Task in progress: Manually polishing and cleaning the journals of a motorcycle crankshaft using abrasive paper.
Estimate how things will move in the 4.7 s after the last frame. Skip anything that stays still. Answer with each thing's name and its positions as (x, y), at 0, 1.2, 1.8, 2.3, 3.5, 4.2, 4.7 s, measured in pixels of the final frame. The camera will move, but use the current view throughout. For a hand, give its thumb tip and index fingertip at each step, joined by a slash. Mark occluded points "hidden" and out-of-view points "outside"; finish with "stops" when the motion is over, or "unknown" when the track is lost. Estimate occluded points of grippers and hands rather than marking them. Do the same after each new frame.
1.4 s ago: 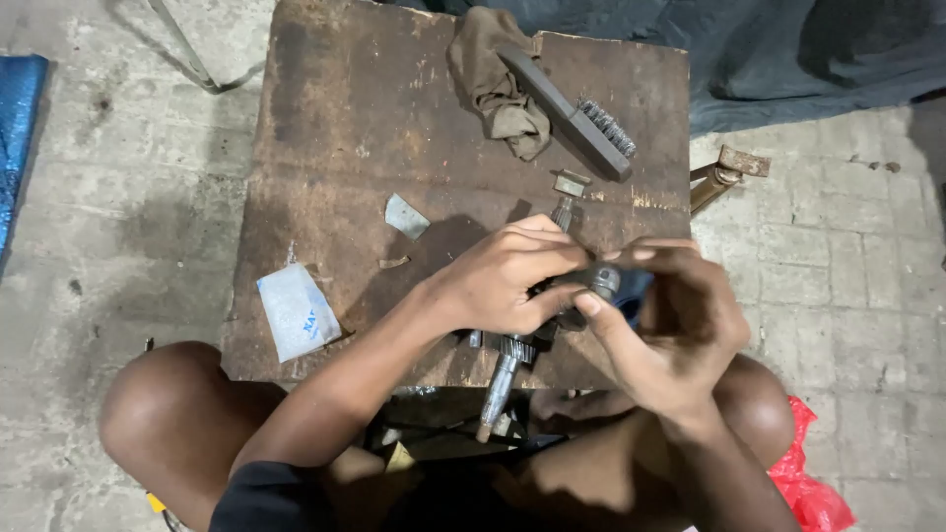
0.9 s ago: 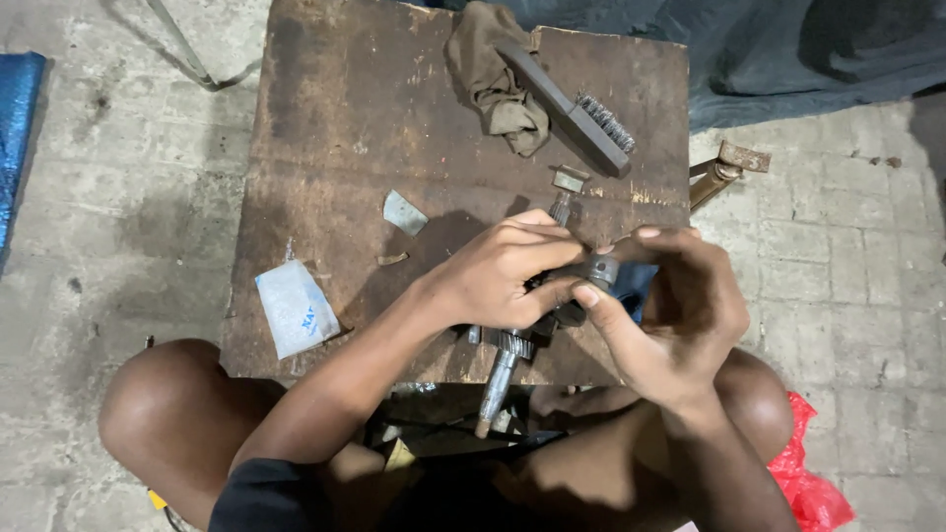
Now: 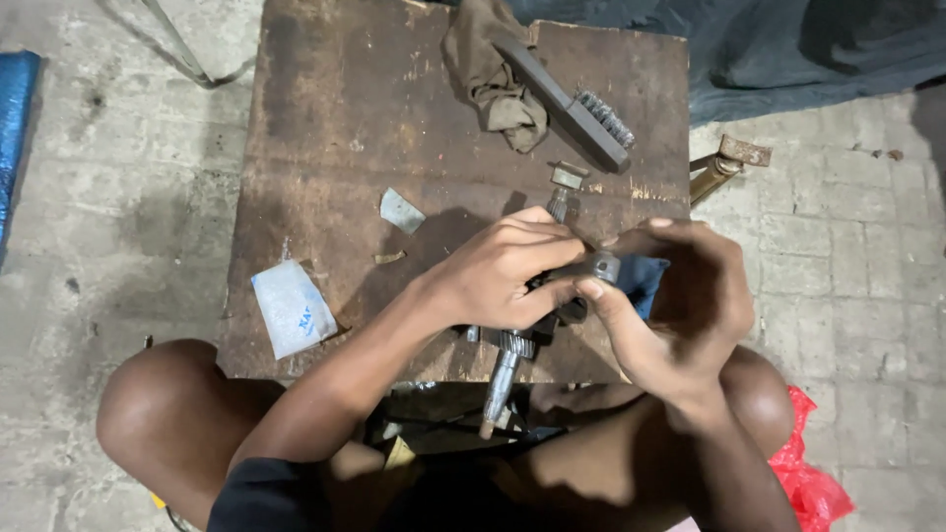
left hand: (576, 283)/(580, 271) (577, 291)/(579, 277) (574, 290)/(590, 274) (579, 287)/(600, 266) (580, 295)/(585, 278) stops
right hand: (591, 284)/(660, 228) (585, 299)/(652, 247) (590, 287)/(652, 225) (588, 290)/(653, 222) (605, 301)/(657, 239) stops

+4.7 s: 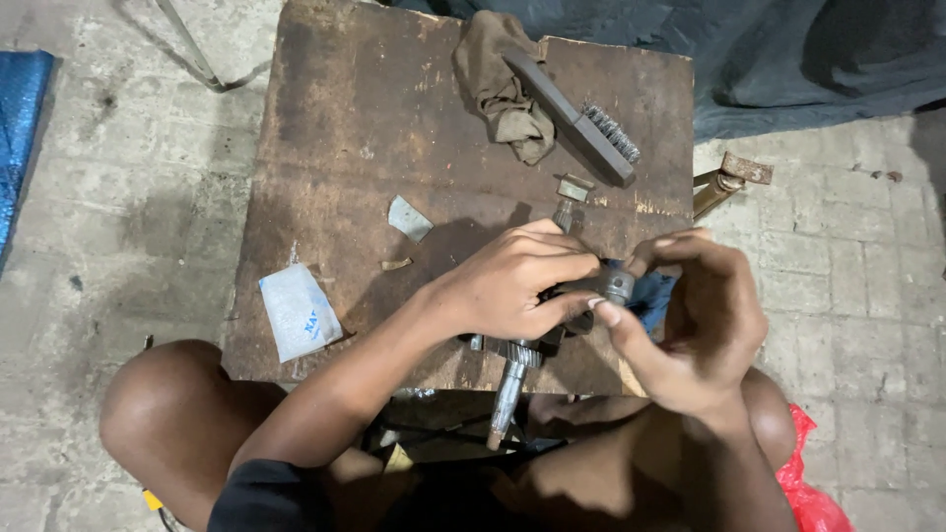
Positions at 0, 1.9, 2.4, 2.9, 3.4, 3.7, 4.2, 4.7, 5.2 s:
left hand: (584, 301)/(594, 284) (898, 388)/(867, 391) (527, 257)/(529, 258) unknown
right hand: (609, 308)/(661, 249) (615, 304)/(673, 253) (617, 303)/(680, 251) (614, 297)/(680, 245) (617, 309)/(682, 250) (615, 304)/(684, 247) (608, 309)/(673, 261) (602, 304)/(667, 257) (606, 301)/(663, 257)

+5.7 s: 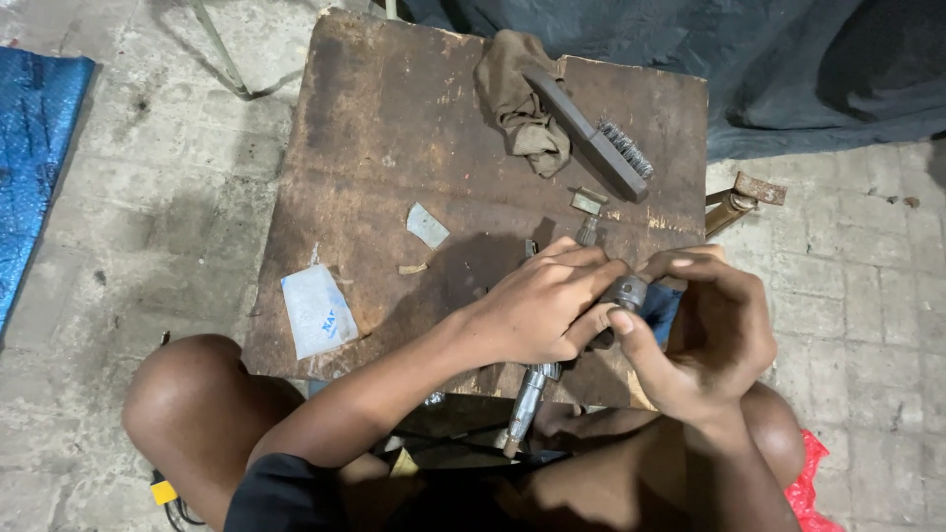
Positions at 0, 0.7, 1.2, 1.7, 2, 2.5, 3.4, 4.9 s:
right hand: (622, 316)/(678, 270) (624, 313)/(688, 266) (619, 314)/(680, 265) (613, 316)/(679, 271) (619, 311)/(686, 268) (624, 316)/(686, 269) (619, 315)/(685, 269) (631, 311)/(698, 267)

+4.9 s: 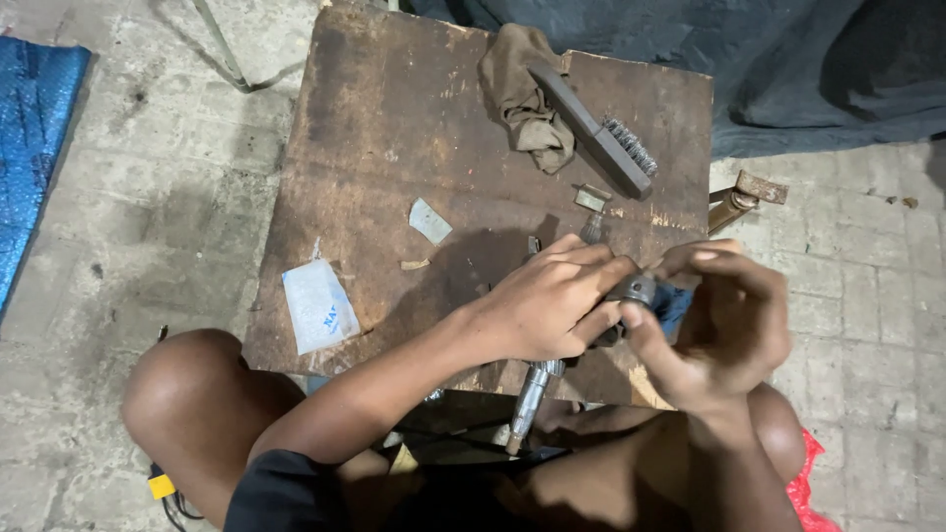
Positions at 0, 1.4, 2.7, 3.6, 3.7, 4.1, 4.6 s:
small rolled piece of abrasive paper: (649, 273) (648, 273) (646, 273) (637, 296) (635, 299) (631, 308) (630, 306)
left hand: (612, 301)/(625, 275) (611, 302)/(628, 273) (613, 302)/(625, 274) (605, 306)/(626, 273) (610, 305)/(625, 278) (618, 303)/(631, 305) (610, 303)/(628, 290)
right hand: (635, 308)/(703, 265) (631, 314)/(700, 262) (626, 311)/(684, 261) (621, 320)/(685, 275) (622, 320)/(679, 285) (624, 310)/(657, 353) (634, 306)/(644, 338)

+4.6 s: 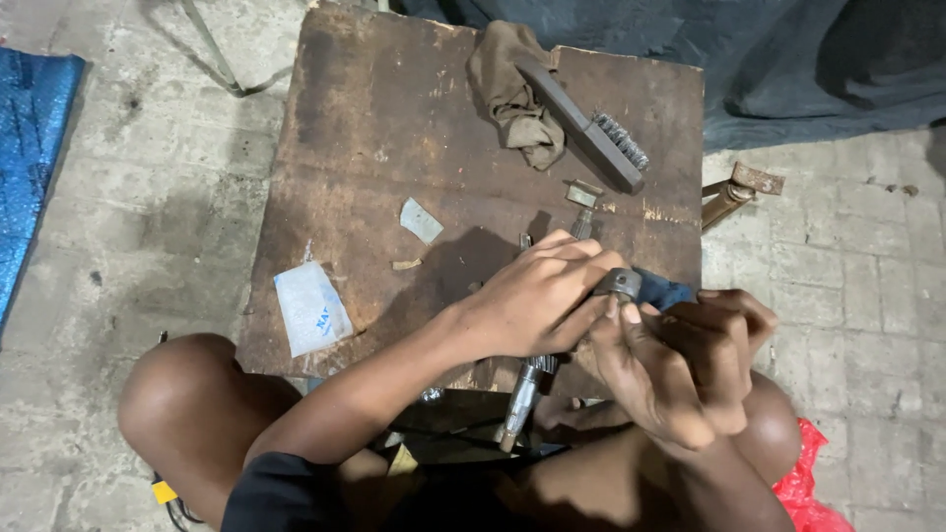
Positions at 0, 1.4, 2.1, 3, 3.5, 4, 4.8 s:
small rolled piece of abrasive paper: (621, 300) (620, 283) (626, 257) (614, 263) (607, 261) hidden hidden
left hand: (601, 298)/(619, 285) (605, 294)/(604, 285) (609, 290)/(606, 273) (603, 284)/(604, 268) (598, 288)/(605, 257) (610, 294)/(606, 272) (607, 299)/(614, 268)
right hand: (624, 301)/(635, 332) (620, 296)/(635, 284) (625, 265)/(636, 270) (621, 280)/(615, 261) (610, 275)/(614, 262) (611, 281)/(616, 267) (643, 294)/(643, 270)

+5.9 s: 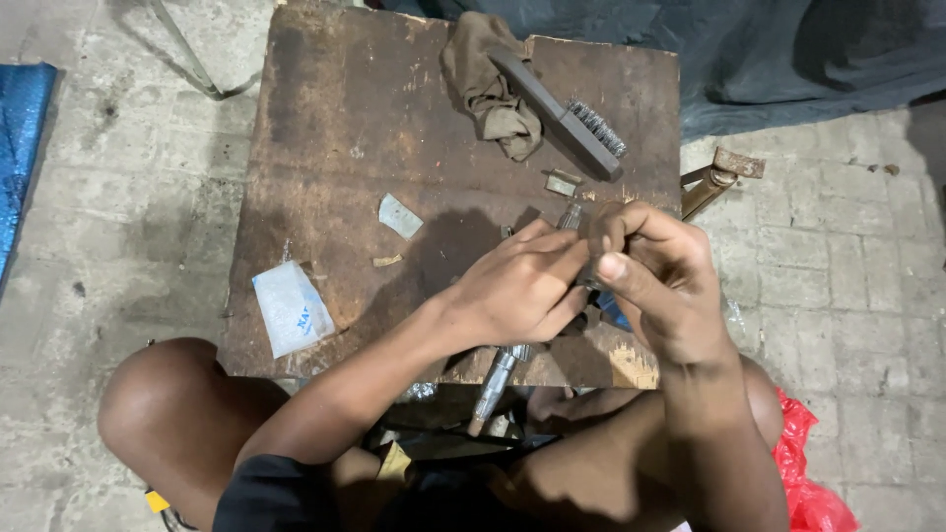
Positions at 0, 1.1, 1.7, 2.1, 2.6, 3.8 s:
left hand: (583, 283)/(597, 243) (578, 281)/(600, 237) (577, 278)/(599, 230) (581, 279)/(600, 235) (580, 280)/(603, 237) (584, 280)/(582, 265)
right hand: (599, 269)/(607, 268) (598, 260)/(605, 255) (604, 274)/(611, 264) (608, 276)/(613, 261) (606, 265)/(624, 234) (622, 272)/(621, 228)

